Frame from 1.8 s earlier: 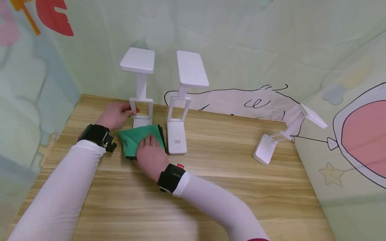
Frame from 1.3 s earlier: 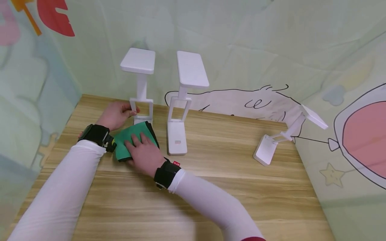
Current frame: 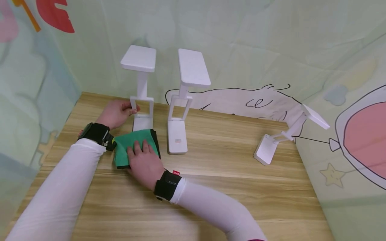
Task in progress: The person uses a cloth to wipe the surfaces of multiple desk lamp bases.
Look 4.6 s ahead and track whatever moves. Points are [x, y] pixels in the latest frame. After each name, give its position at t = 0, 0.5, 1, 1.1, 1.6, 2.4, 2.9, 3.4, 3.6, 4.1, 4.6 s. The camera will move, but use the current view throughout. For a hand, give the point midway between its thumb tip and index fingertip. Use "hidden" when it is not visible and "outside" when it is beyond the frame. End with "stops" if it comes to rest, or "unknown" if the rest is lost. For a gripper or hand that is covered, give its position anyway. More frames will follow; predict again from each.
green cloth with black edging: [136, 144] [139, 125] [143, 140] [141, 143] [137, 127] [141, 143] [137, 127] [143, 128] [142, 137] [138, 126] [139, 136]
right hand: [134, 156] [138, 136] [143, 150] [140, 154] [135, 138] [141, 152] [136, 139] [143, 139] [142, 148] [137, 139] [143, 148]

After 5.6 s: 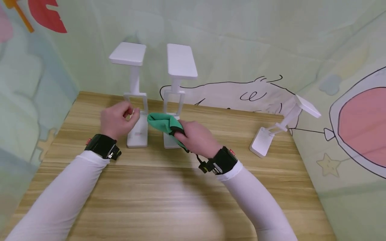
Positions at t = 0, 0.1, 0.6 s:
green cloth with black edging: [168, 125] [173, 124] [204, 126]
left hand: [139, 112] [147, 115] [190, 121]
right hand: [182, 133] [187, 133] [215, 133]

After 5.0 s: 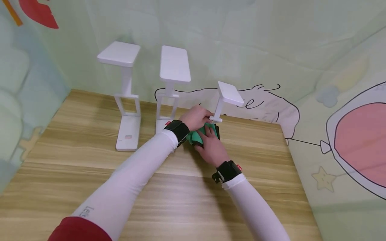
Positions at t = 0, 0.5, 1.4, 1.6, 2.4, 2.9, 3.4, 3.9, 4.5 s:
green cloth with black edging: [201, 134] [208, 138] [205, 134] [207, 139] [197, 140] [198, 135] [206, 137] [199, 148] [201, 134]
right hand: [200, 138] [211, 144] [208, 139] [211, 145] [196, 144] [199, 137] [209, 141] [200, 152] [202, 136]

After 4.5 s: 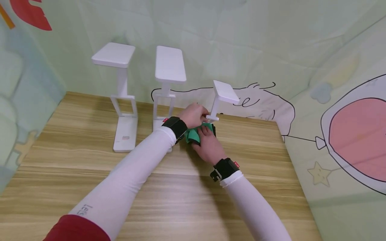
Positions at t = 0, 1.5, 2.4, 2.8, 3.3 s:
right hand: [200, 136] [205, 143] [202, 137] [201, 142] [201, 135]

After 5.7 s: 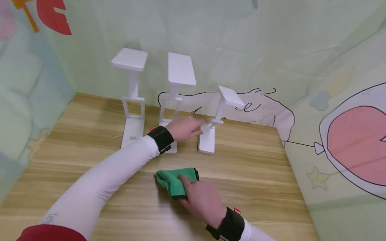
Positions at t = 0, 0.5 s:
green cloth with black edging: [177, 181] [164, 192]
left hand: [209, 127] [185, 130]
right hand: [184, 186] [154, 198]

